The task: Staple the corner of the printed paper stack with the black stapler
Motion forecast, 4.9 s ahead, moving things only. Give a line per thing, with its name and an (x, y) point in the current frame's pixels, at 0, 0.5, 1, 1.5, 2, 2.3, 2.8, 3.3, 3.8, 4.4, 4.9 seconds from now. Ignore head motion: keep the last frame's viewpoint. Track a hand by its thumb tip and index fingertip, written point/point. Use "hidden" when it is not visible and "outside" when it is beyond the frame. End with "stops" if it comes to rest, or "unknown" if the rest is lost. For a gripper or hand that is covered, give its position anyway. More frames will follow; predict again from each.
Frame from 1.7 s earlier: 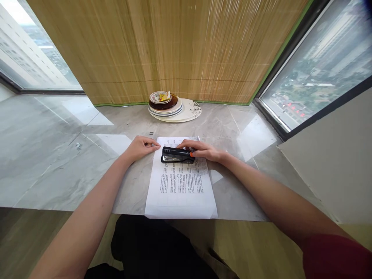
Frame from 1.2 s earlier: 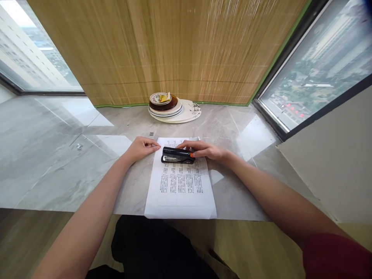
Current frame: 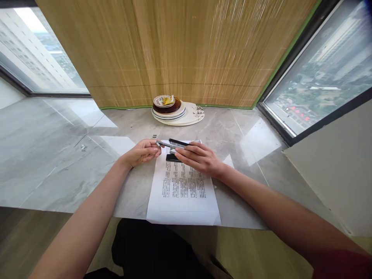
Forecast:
black stapler: (179, 150) (180, 147) (181, 154) (179, 157) (179, 157) (179, 157) (187, 150) stops
left hand: (159, 149)/(163, 148) (162, 148)/(164, 153) (155, 162)/(161, 160) (161, 161)/(169, 158) (155, 142)/(160, 137) (153, 141)/(158, 139) (157, 136)/(157, 133) (170, 153)/(170, 150) (171, 156)/(172, 155) stops
right hand: (185, 158)/(174, 157) (187, 154)/(175, 152) (179, 161)/(178, 150) (181, 160)/(174, 161) (214, 134)/(210, 134) (187, 148)/(183, 144) (185, 153)/(182, 144) (185, 156)/(181, 147) stops

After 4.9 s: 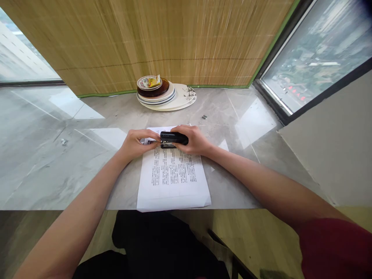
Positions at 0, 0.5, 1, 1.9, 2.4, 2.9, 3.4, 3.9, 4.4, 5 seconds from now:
black stapler: (174, 139) (176, 137) (175, 141) (203, 141) (196, 159) (176, 150) (168, 155) (166, 157) stops
left hand: (161, 144)/(161, 141) (159, 144)/(161, 140) (162, 145)/(157, 139) (160, 146)/(162, 135) (159, 143)/(159, 135) (170, 158)/(177, 145) (176, 169)/(185, 151) stops
right hand: (175, 144)/(171, 135) (176, 142)/(172, 133) (175, 146)/(170, 136) (212, 148)/(206, 137) (212, 169)/(200, 164) (195, 161)/(190, 152) (192, 161)/(183, 154) (191, 162)/(182, 157) (191, 162)/(182, 158) (192, 162)/(185, 162)

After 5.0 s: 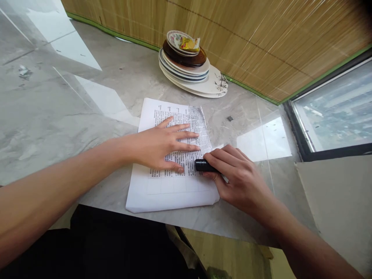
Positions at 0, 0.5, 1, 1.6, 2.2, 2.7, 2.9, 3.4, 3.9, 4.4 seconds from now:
black stapler: (208, 166) (274, 181) hidden hidden hidden hidden hidden hidden (222, 143) (204, 145)
printed paper stack: (173, 157) (173, 157) (173, 157) (217, 177) (168, 155) (149, 155) (163, 161) (172, 168) stops
left hand: (184, 171)/(201, 153) (181, 170)/(201, 152) (149, 76)/(134, 105) (116, 56)/(103, 85) (86, 45)/(81, 78) (82, 38)/(76, 76) (142, 91)/(125, 103) (148, 122)/(155, 117) (151, 130)/(159, 119) (154, 140)/(150, 109)
right hand: (209, 169)/(200, 166) (231, 179)/(220, 168) (195, 128)/(197, 123) (253, 131)/(235, 130) (181, 113)/(187, 101) (159, 115)/(164, 100) (175, 120)/(176, 106) (175, 147)/(176, 141) (191, 134)/(193, 126) (190, 133)/(194, 131)

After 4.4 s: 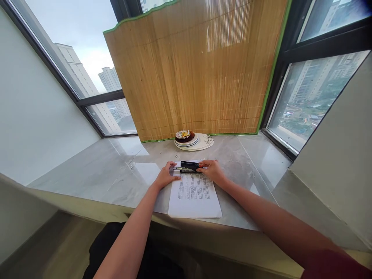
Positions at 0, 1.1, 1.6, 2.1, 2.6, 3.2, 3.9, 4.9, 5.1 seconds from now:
black stapler: (191, 167) (180, 170) (181, 170) (189, 169) stops
left hand: (181, 179)/(177, 165) (167, 175)/(172, 168) (170, 174)/(173, 168) (175, 168)/(176, 167) (190, 166)/(189, 168) (174, 158)/(176, 154) (170, 161)/(171, 165) (178, 170)/(180, 169) (178, 170)/(180, 170)
right hand: (197, 169)/(199, 168) (189, 175)/(184, 175) (190, 174)/(182, 176) (188, 171)/(188, 162) (189, 172)/(185, 172) (213, 157)/(212, 158) (189, 174)/(185, 163) stops

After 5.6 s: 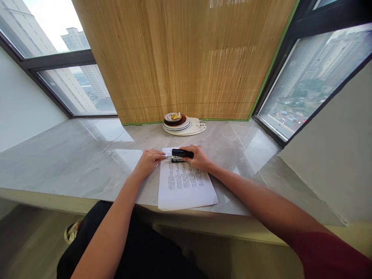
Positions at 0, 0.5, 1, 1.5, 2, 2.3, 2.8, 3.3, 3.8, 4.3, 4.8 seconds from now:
black stapler: (182, 155) (179, 159) (196, 161) (202, 163) (202, 163) (202, 163) (177, 160) (220, 160) (215, 173) (215, 174) (210, 169)
printed paper stack: (186, 179) (186, 179) (200, 182) (206, 183) (158, 183) (177, 182) (181, 182) (181, 182) (182, 178) (178, 176) (178, 176)
left hand: (162, 158)/(167, 159) (168, 158)/(166, 157) (159, 153)/(159, 154) (137, 145)/(141, 147) (129, 144)/(132, 146) (150, 155)/(154, 155) (165, 164)/(169, 161) (185, 176)/(188, 167) (196, 186)/(197, 171) (194, 184)/(194, 169) (194, 198)/(204, 182)
right hand: (183, 159)/(178, 149) (178, 164)/(175, 153) (195, 167)/(193, 156) (193, 151)/(193, 144) (154, 156)/(149, 154) (173, 154)/(169, 152) (172, 167)/(170, 158) (218, 164)/(210, 155) (213, 178)/(203, 170) (211, 185)/(200, 175) (203, 176)/(196, 170)

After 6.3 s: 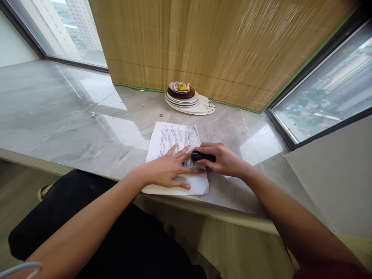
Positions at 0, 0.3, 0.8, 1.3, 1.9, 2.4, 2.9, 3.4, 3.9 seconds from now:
black stapler: (203, 157) (203, 157) (202, 158) (197, 160) (223, 134) (193, 139) (188, 144) stops
printed paper stack: (176, 157) (176, 157) (176, 157) (176, 157) (176, 157) (183, 164) stops
left hand: (191, 189)/(204, 174) (191, 189)/(203, 174) (191, 189)/(203, 173) (190, 189)/(200, 172) (186, 180)/(194, 165) (186, 184)/(202, 173) (188, 186)/(201, 177) (164, 135)/(167, 137) (160, 135)/(164, 134)
right hand: (198, 161)/(192, 157) (197, 161)/(193, 159) (196, 161)/(190, 158) (196, 162)/(192, 161) (218, 136)/(223, 137) (191, 142)/(196, 143) (188, 149)/(190, 146) (208, 148)/(204, 140) (201, 144)/(196, 140)

